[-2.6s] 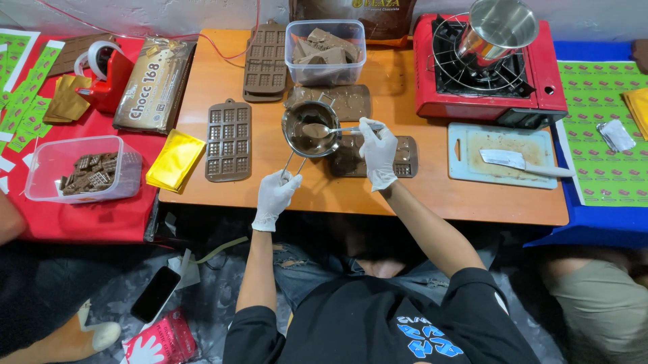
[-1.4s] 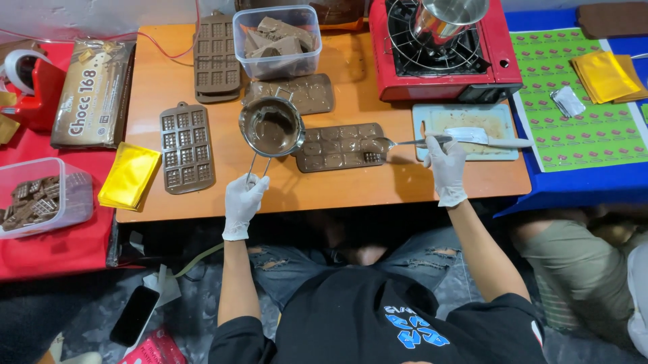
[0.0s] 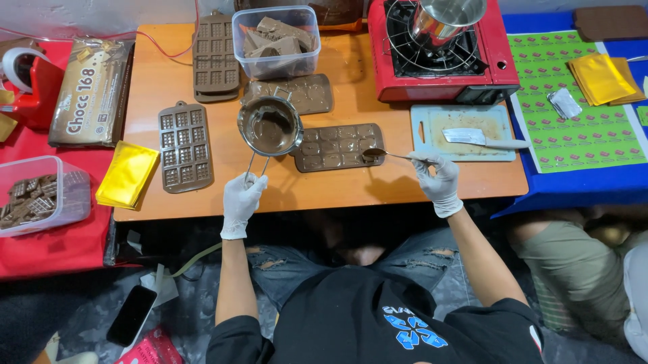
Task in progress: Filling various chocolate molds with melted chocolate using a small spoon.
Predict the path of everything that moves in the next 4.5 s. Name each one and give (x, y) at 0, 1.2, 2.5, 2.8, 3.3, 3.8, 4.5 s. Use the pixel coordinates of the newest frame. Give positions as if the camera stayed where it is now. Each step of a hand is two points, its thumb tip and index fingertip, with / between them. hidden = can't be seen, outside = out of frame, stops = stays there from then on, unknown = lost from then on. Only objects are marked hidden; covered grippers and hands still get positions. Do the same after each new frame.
right hand: (414, 156)/(412, 154) (417, 158)/(417, 158) (421, 144)/(420, 138) (419, 144)/(419, 138) (421, 143)/(421, 138) (426, 139)/(425, 135) (416, 142)/(417, 137)

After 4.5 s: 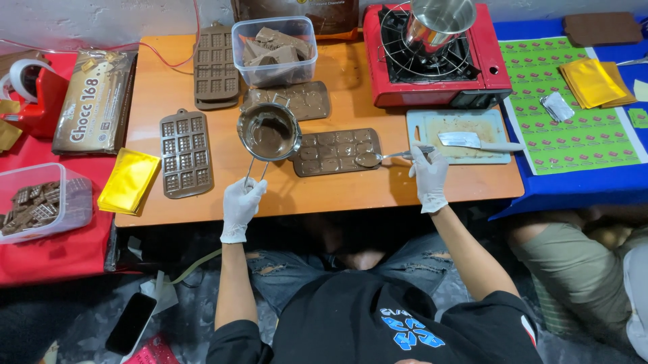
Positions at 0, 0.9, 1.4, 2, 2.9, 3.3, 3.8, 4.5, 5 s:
small metal spoon: (393, 156) (395, 153) (396, 154) (398, 142) stops
right hand: (413, 146)/(414, 141) (416, 143)/(416, 140) (417, 143)/(416, 140) (420, 135)/(419, 134) (416, 135)/(416, 132) stops

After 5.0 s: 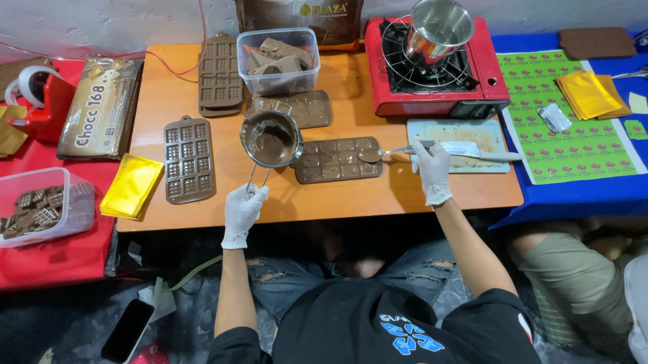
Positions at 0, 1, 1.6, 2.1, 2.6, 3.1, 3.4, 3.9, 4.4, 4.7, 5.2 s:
small metal spoon: (396, 151) (402, 141) (397, 147) (396, 149) (396, 149) (401, 142) (401, 141) (396, 135) stops
right hand: (416, 142)/(415, 140) (426, 135)/(423, 134) (418, 140)/(417, 137) (415, 141)/(415, 137) (415, 142)/(415, 137) (422, 136)/(420, 132) (422, 135)/(421, 131) (420, 128)/(420, 126) (413, 124)/(414, 125) (413, 124)/(410, 129) (418, 129)/(417, 125)

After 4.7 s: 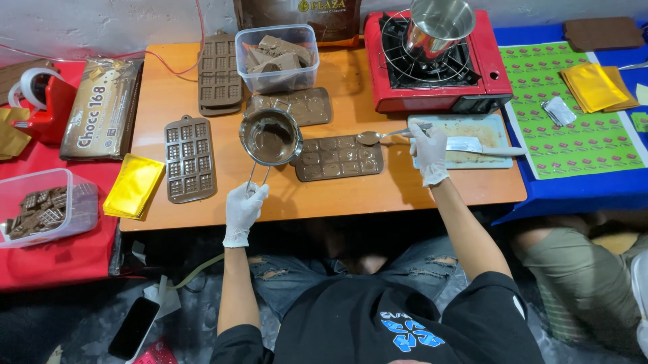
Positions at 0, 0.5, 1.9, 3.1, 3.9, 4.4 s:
small metal spoon: (393, 133) (395, 133) (395, 132) (393, 133) (392, 134) (374, 137)
right hand: (413, 121)/(410, 126) (418, 126)/(417, 122) (417, 124)/(416, 121) (416, 126)/(415, 122) (415, 127)/(413, 124) (396, 129)/(394, 125)

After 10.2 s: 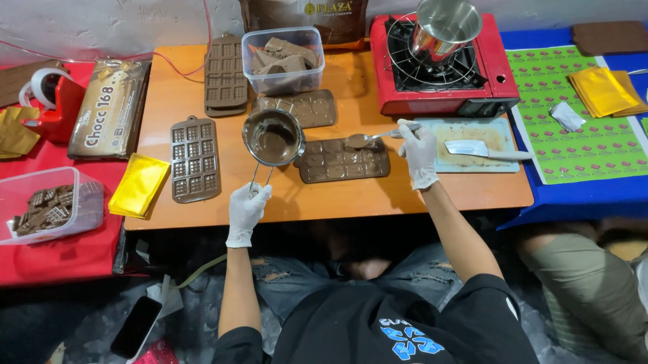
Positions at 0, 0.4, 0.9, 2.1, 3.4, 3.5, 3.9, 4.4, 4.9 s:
right hand: (404, 127)/(401, 122) (398, 124)/(396, 119) (399, 121)/(396, 116) (405, 123)/(402, 117) (405, 126)/(403, 121) (409, 124)/(405, 119) (396, 125)/(393, 121) (407, 120)/(403, 115) (393, 123)/(389, 118)

